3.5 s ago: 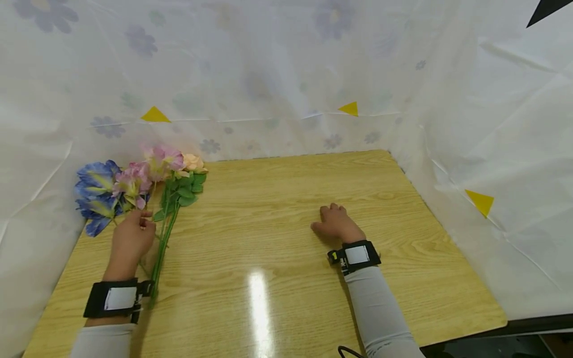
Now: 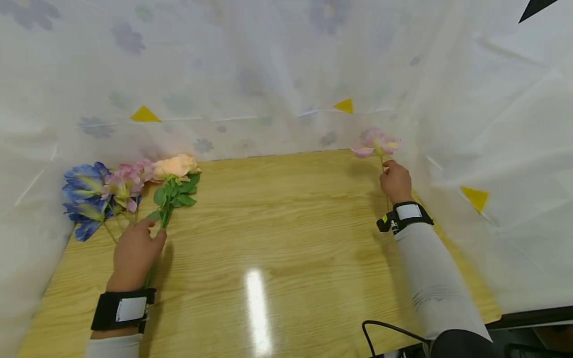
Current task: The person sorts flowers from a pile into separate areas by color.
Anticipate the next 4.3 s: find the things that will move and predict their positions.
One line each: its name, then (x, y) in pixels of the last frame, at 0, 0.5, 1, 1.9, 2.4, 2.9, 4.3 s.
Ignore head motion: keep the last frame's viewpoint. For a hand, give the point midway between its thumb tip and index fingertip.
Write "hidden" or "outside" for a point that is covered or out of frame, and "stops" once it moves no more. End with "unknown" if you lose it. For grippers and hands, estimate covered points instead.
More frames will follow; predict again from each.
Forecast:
pink iris flower: (381, 157) (385, 172) (381, 180) stops
peach rose with leafy stem: (174, 195) (173, 196) (172, 196) (171, 182) (182, 159) (228, 162) (272, 165)
left hand: (164, 229) (166, 248) (161, 247) (172, 223) (201, 207) (239, 206) (273, 226)
right hand: (387, 169) (393, 181) (389, 187) (362, 167) (328, 169) (289, 178) (273, 183)

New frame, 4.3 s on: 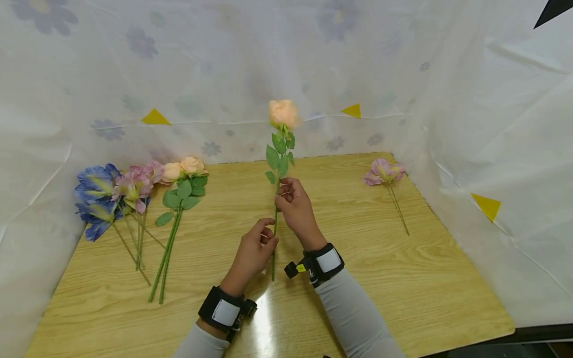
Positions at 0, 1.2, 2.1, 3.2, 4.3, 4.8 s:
peach rose with leafy stem: (279, 169) (347, 182) (350, 193) stops
blue iris flower: (105, 190) (105, 190) (105, 190) (107, 189) (198, 158) (251, 160)
left hand: (279, 230) (192, 225) (153, 240) (125, 245) (218, 213) (262, 222)
right hand: (280, 188) (349, 192) (354, 197) (356, 196) (334, 188) (287, 188)

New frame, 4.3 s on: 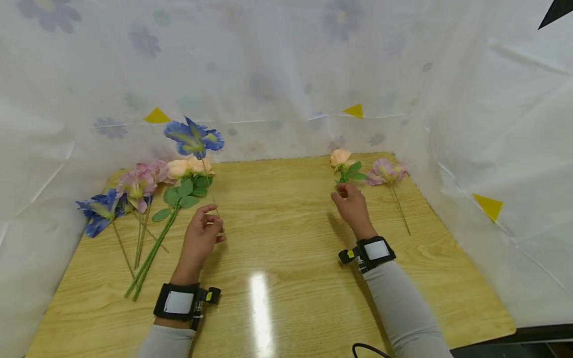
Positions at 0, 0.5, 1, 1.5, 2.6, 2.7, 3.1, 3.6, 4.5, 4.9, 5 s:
blue iris flower: (201, 157) (254, 160) (284, 167) (294, 172) (319, 177) stops
left hand: (221, 212) (264, 222) (282, 230) (272, 229) (184, 220) (177, 226) (163, 246) (163, 249) (167, 242) (176, 234) (180, 232)
right hand: (336, 189) (289, 188) (285, 189) (295, 187) (326, 186) stops

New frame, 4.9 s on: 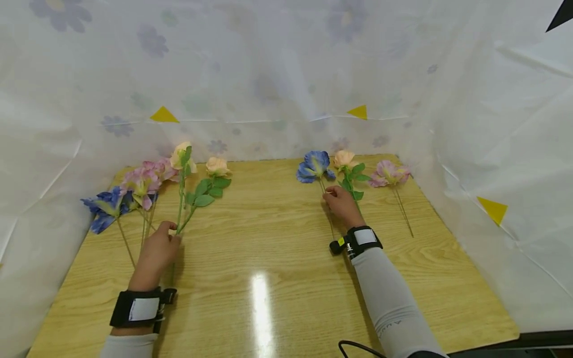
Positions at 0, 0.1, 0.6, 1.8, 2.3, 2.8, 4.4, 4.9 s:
peach rose with leafy stem: (182, 193) (185, 193) (224, 187) (282, 180) (286, 182) (293, 182) (358, 184) (352, 189)
left hand: (179, 232) (184, 231) (219, 228) (278, 232) (282, 233) (269, 228) (174, 244) unknown
right hand: (327, 191) (330, 189) (322, 187) (283, 195) (286, 197) (296, 195) (370, 196) (366, 198)

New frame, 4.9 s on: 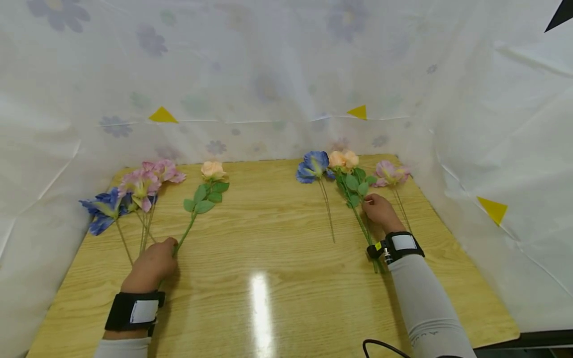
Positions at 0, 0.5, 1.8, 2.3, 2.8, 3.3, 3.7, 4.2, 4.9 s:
peach rose with leafy stem: (199, 205) (200, 205) (247, 176) (265, 167) (281, 168) (291, 169) (338, 167) (399, 175) (408, 192)
right hand: (366, 201) (368, 201) (320, 193) (281, 195) (275, 194) (292, 194) (344, 189) (411, 194) (416, 207)

